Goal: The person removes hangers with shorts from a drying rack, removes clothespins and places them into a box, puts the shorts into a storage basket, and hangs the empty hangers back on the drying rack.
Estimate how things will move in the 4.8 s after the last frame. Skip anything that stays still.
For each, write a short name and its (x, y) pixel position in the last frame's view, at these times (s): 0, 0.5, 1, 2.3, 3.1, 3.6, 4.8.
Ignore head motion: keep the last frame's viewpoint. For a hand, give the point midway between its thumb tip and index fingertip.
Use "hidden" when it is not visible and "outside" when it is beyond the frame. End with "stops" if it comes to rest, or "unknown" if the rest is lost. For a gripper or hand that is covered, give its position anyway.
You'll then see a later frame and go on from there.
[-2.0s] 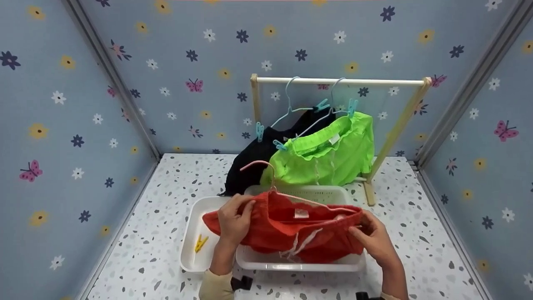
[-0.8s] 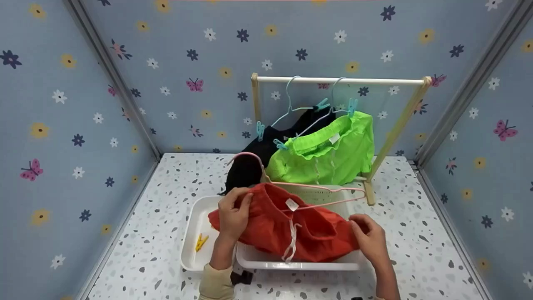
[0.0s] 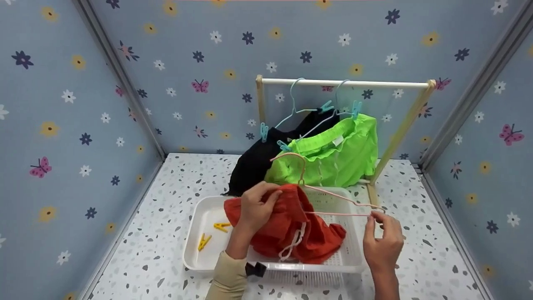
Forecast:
red shorts: (285, 227) (297, 225) (310, 234) (300, 234) (299, 233) (299, 233) (300, 237)
pink hanger: (306, 192) (339, 196) (366, 208) (352, 218) (355, 222) (361, 224) (360, 227)
left hand: (276, 186) (306, 188) (331, 198) (296, 200) (284, 198) (277, 200) (279, 221)
right hand: (365, 209) (357, 199) (356, 198) (347, 207) (351, 211) (357, 214) (355, 217)

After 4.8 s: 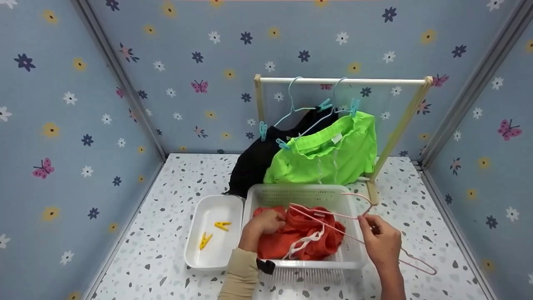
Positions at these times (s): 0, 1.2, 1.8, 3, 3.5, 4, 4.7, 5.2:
pink hanger: (360, 223) (364, 226) (376, 214) (406, 140) (402, 133) (401, 135) (398, 134) (396, 131)
left hand: (279, 219) (248, 141) (246, 91) (257, 90) stops
right hand: (355, 214) (358, 237) (367, 217) (405, 125) (398, 115) (399, 122) (402, 128) (340, 136)

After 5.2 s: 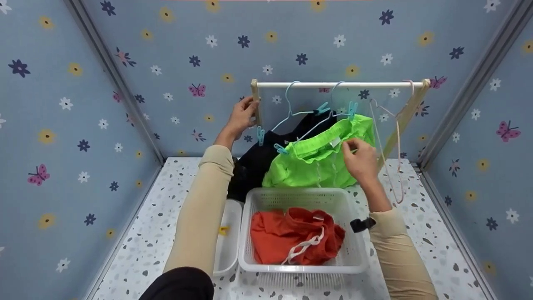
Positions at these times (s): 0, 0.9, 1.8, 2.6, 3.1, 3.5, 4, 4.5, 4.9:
neon green shorts: (325, 158) (332, 158) (335, 163) (344, 162) (352, 161) (358, 165) (367, 176) (372, 186) (371, 185)
lavender-blue hanger: (327, 118) (327, 119) (344, 118) (353, 116) (359, 112) (368, 112) (374, 117) (377, 121) (387, 110)
teal clothespin: (352, 109) (345, 110) (333, 102) (338, 103) (343, 101) (347, 97) (347, 102) (337, 108) (338, 92)
teal clothespin: (281, 149) (286, 157) (361, 171) (381, 163) (393, 163) (413, 169) (439, 183) (461, 189) (489, 184)
right hand: (338, 139) (281, 152) (353, 164) (368, 154) (379, 154) (393, 160) (413, 174) (428, 181) (446, 174)

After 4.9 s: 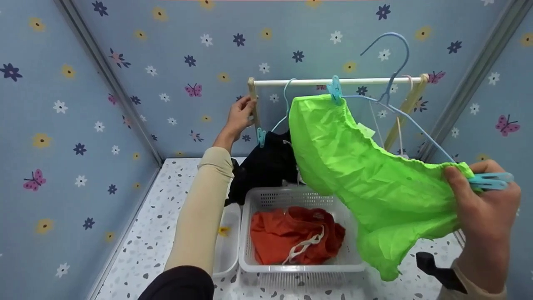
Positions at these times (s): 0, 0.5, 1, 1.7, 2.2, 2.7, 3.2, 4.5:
neon green shorts: (371, 183) (350, 192) (334, 204) (332, 214) (332, 222) (329, 227) (327, 232) (326, 236)
lavender-blue hanger: (385, 107) (366, 108) (339, 132) (330, 152) (322, 172) (318, 181) (314, 191) (309, 198)
teal clothespin: (335, 89) (306, 95) (282, 129) (288, 151) (283, 174) (281, 186) (282, 198) (279, 205)
teal clothespin: (490, 181) (476, 173) (444, 167) (421, 176) (409, 185) (402, 193) (395, 199) (385, 206)
left hand: (250, 94) (250, 95) (250, 94) (250, 95) (250, 95) (250, 94) (251, 94) (232, 179)
right hand: (446, 171) (433, 165) (409, 164) (393, 175) (383, 185) (381, 194) (373, 201) (367, 208)

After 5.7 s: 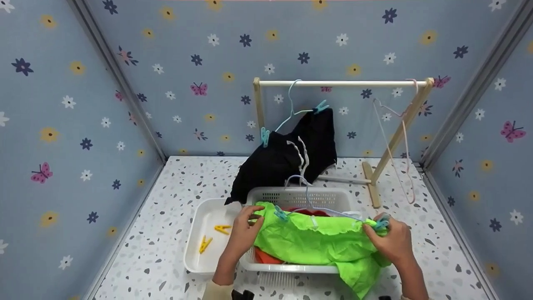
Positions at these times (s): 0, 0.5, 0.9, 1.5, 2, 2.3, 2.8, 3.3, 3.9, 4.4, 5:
teal clothespin: (281, 214) (279, 220) (278, 221) (278, 221) (278, 220) (279, 221) (277, 222) (269, 218) (245, 218) (218, 211) (215, 217)
left hand: (259, 208) (266, 213) (266, 210) (268, 210) (273, 214) (271, 216) (268, 215) (257, 210) (236, 208) (218, 204) (207, 212)

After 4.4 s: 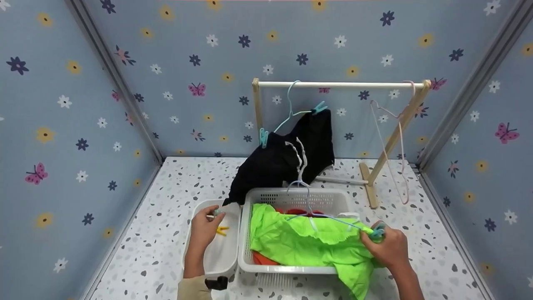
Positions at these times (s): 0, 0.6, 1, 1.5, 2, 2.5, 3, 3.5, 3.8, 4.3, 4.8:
neon green shorts: (317, 242) (317, 242) (317, 242) (316, 243) (315, 243) (318, 243) (329, 241) (338, 237) (346, 230) (353, 214) (335, 223)
lavender-blue hanger: (311, 215) (311, 214) (312, 213) (312, 213) (312, 212) (314, 211) (313, 206) (312, 200) (314, 197) (313, 189) (296, 211)
teal clothespin: (217, 212) (213, 219) (212, 221) hidden hidden hidden hidden hidden (207, 232) stops
teal clothespin: (378, 233) (377, 233) (378, 232) (377, 233) (377, 233) (379, 230) (386, 216) (384, 190) (384, 174) (375, 152) (322, 169)
left hand: (216, 205) (205, 213) (204, 215) (209, 215) (214, 213) (223, 214) (233, 218) (234, 219) (237, 220) (248, 217) (250, 208)
right hand: (361, 230) (361, 230) (361, 230) (360, 230) (362, 230) (370, 235) (384, 220) (393, 193) (399, 171) (394, 145) (335, 156)

